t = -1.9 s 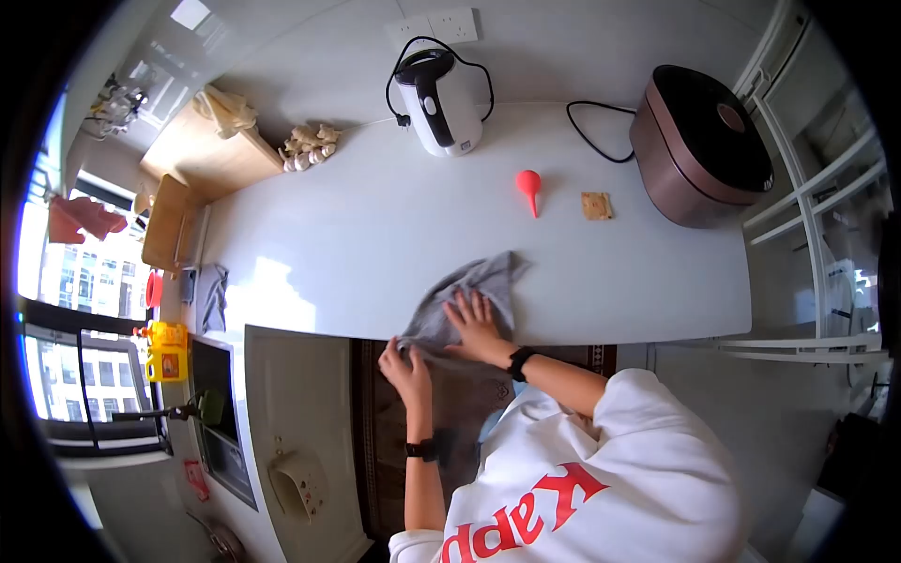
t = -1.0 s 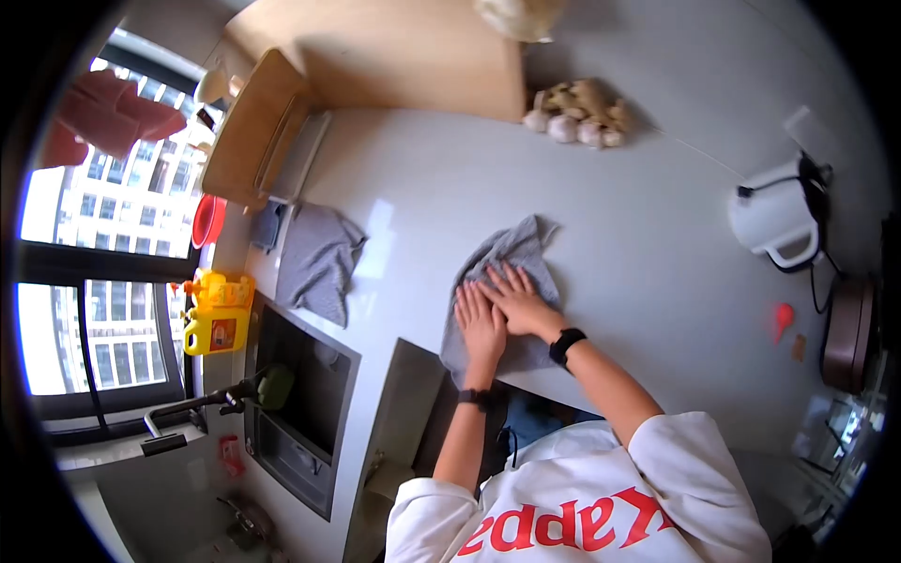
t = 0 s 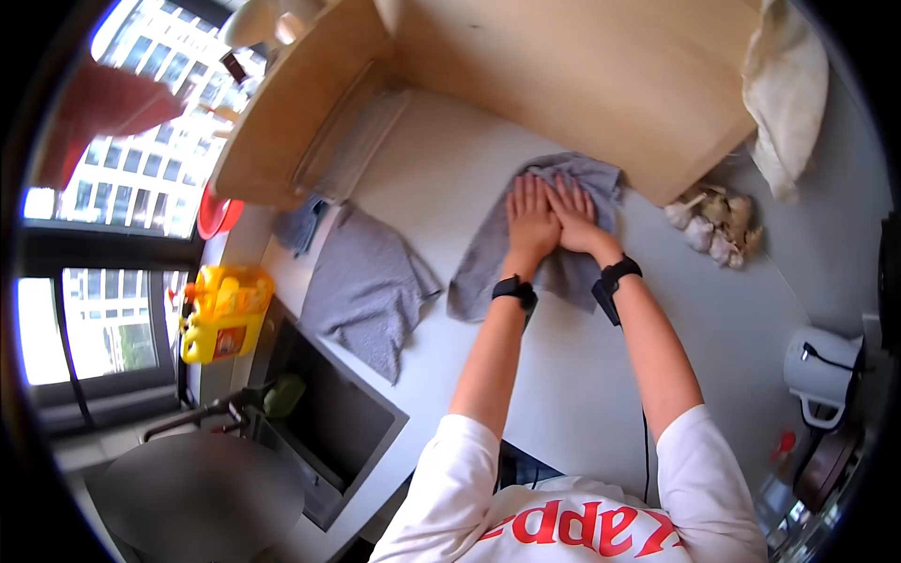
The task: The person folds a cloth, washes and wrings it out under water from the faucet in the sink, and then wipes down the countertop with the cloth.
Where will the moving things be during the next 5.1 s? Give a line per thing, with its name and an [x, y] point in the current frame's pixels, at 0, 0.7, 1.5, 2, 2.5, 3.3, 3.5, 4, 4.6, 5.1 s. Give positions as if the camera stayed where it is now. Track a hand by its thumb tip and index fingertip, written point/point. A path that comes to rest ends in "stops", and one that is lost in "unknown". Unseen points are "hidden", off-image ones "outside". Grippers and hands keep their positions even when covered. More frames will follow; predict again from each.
grey cloth: [542, 232] [547, 359] [666, 470] [697, 494] [672, 500] [419, 536] [351, 547] [257, 516] [270, 484] [246, 454]
left hand: [551, 214]/[537, 181] [555, 359]/[542, 327] [674, 470]/[680, 450] [702, 503]/[715, 484] [640, 512]/[663, 508] [433, 542]/[420, 539] [369, 553]/[361, 550] [256, 534]/[259, 516] [259, 492]/[267, 478] [243, 463]/[246, 451]
right hand: [546, 224]/[544, 185] [553, 363]/[550, 322] [668, 472]/[683, 451] [689, 504]/[717, 483] [647, 518]/[676, 489] [412, 537]/[407, 542] [340, 543]/[333, 544] [232, 435]/[226, 424] [232, 428]/[232, 422] [233, 447]/[237, 438]

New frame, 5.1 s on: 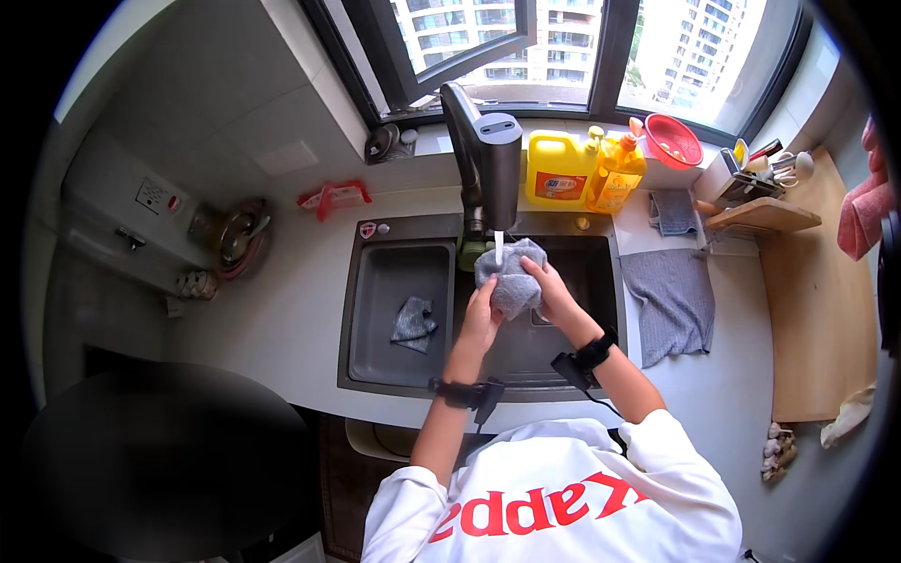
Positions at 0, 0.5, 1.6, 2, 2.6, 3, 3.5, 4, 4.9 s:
grey cloth: [511, 277] [507, 292] [498, 309] [508, 286] [517, 310] [531, 301] [548, 310] [541, 310] [525, 295]
left hand: [490, 276]/[505, 272] [507, 313]/[512, 304] [469, 293]/[475, 287] [482, 306]/[499, 304] [482, 299]/[486, 295] [491, 290]/[496, 288] [494, 313]/[495, 305] [525, 314]/[521, 288] [499, 318]/[502, 308]
right hand: [524, 259]/[516, 255] [522, 266]/[505, 272] [492, 261]/[491, 265] [511, 270]/[501, 273] [534, 305]/[530, 307] [576, 310]/[571, 308] [601, 293]/[595, 292] [574, 297]/[568, 298] [551, 270]/[538, 270]

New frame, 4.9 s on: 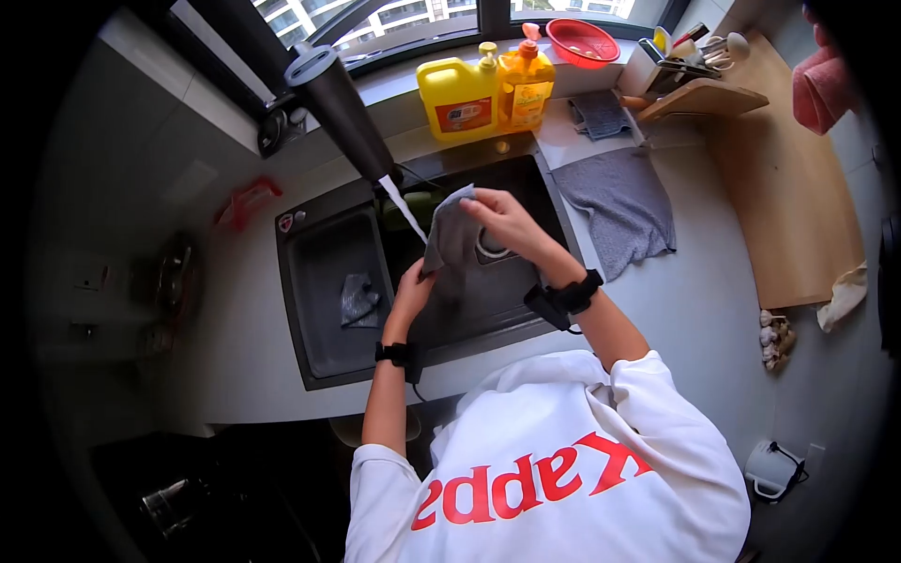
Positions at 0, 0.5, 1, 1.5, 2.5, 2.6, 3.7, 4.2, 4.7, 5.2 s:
grey cloth: [450, 239] [432, 249] [439, 253] [438, 258] [429, 252] [432, 254] [430, 257] [422, 248] [437, 236] [437, 241]
left hand: [436, 271]/[436, 259] [423, 245]/[430, 237] [421, 242]/[433, 237] [422, 247]/[431, 241] [432, 251]/[426, 238] [437, 255]/[426, 240] [413, 254]/[413, 248] [400, 242]/[404, 243] [420, 210]/[426, 209] [405, 226]/[411, 228]
right hand: [463, 204]/[451, 209] [433, 265]/[435, 238] [427, 292]/[422, 255] [424, 302]/[418, 271] [441, 283]/[423, 254] [448, 273]/[431, 240] [418, 233]/[419, 228] [416, 241]/[416, 225] [444, 248]/[433, 219] [458, 217]/[451, 199]

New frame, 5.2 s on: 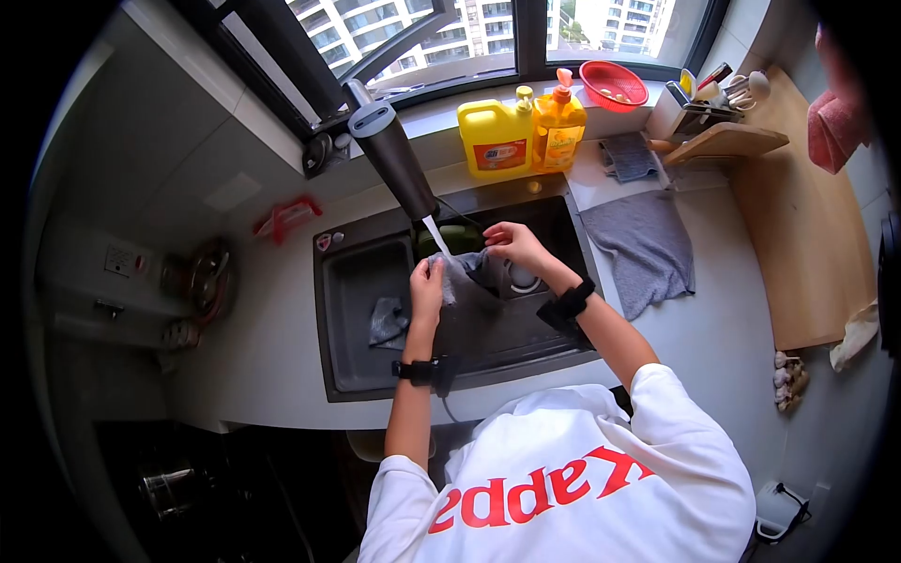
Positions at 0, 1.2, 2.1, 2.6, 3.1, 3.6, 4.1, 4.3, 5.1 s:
grey cloth: [469, 274] [457, 288] [454, 261] [446, 258] [492, 274] [493, 285] [485, 286] [481, 304] [492, 304]
left hand: [440, 259]/[445, 261] [448, 281]/[449, 287] [436, 254]/[444, 246] [411, 278]/[418, 272] [408, 296]/[410, 294] [401, 304]/[411, 300] [463, 293]/[466, 286] [477, 288]/[478, 279] [485, 299]/[483, 289]
right hand: [489, 253]/[484, 236] [457, 245]/[441, 235] [444, 233]/[422, 224] [472, 213]/[451, 205] [556, 206]/[550, 204] [567, 203]/[556, 201] [517, 266]/[512, 255] [494, 295]/[487, 279] [504, 338]/[491, 324]

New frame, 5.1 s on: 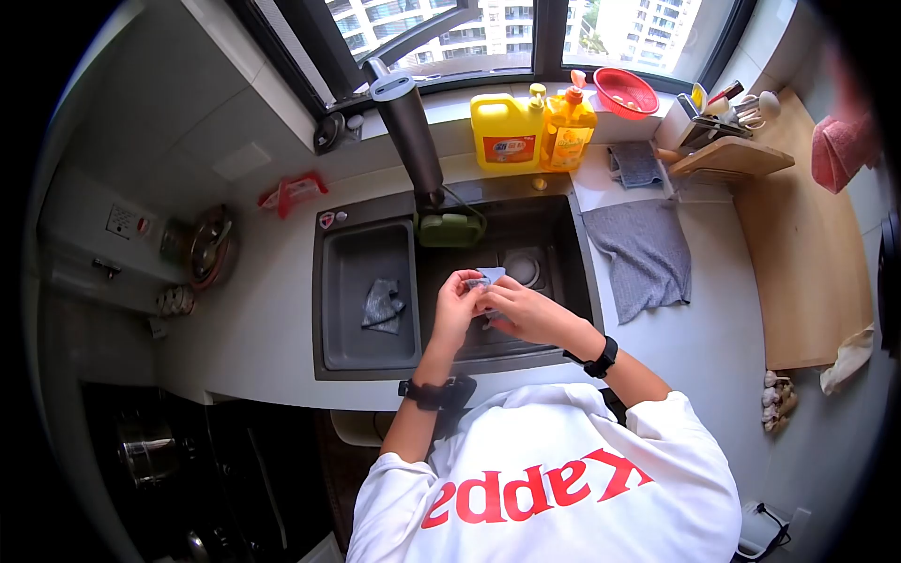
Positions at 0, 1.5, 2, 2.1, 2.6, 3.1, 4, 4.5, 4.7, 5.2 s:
grey cloth: [489, 289] [516, 291] [498, 284] [499, 289] [502, 268] [499, 311] [496, 294] [487, 275] [491, 274] [507, 317]
left hand: [482, 284]/[480, 274] [453, 299]/[454, 290] [438, 286]/[438, 271] [437, 287]/[439, 274] [438, 281]/[441, 273] [441, 293]/[441, 288] [489, 289]/[490, 288] [485, 294]/[488, 283] [497, 299]/[496, 281] [476, 323]/[482, 298]
right hand: [497, 323]/[486, 308] [582, 267]/[574, 242] [572, 247]/[568, 242] [567, 248]/[566, 243] [563, 245]/[559, 245] [558, 272]/[556, 265] [500, 289]/[504, 287] [505, 309]/[498, 280] [510, 303]/[503, 278] [527, 315]/[513, 300]

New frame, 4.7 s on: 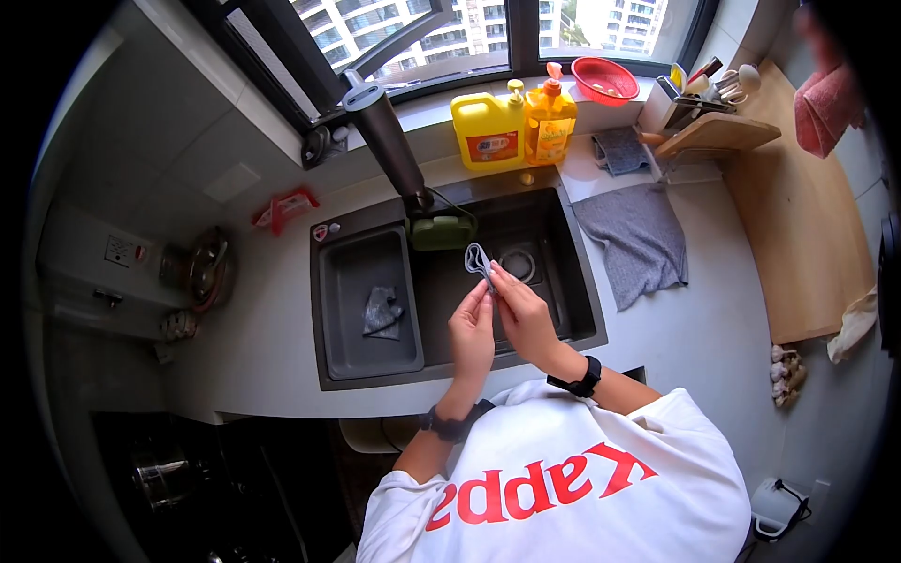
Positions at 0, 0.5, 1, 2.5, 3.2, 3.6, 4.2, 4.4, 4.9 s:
grey cloth: [481, 270] [500, 312] [505, 307] [514, 252] [482, 271] [484, 287] [428, 286] [421, 286] [416, 291]
left hand: [489, 295]/[487, 277] [470, 320]/[474, 295] [481, 316]/[477, 302] [511, 284]/[516, 283] [471, 258]/[476, 239] [477, 274]/[480, 252] [402, 309]/[430, 254] [384, 307]/[411, 251] [377, 319]/[407, 270]
right hand: [503, 297]/[493, 273] [521, 308]/[505, 295] [531, 304]/[515, 295] [553, 209]/[540, 198] [507, 290]/[492, 298] [510, 318]/[496, 304] [525, 316]/[537, 308] [522, 322]/[538, 312] [510, 337]/[500, 317]

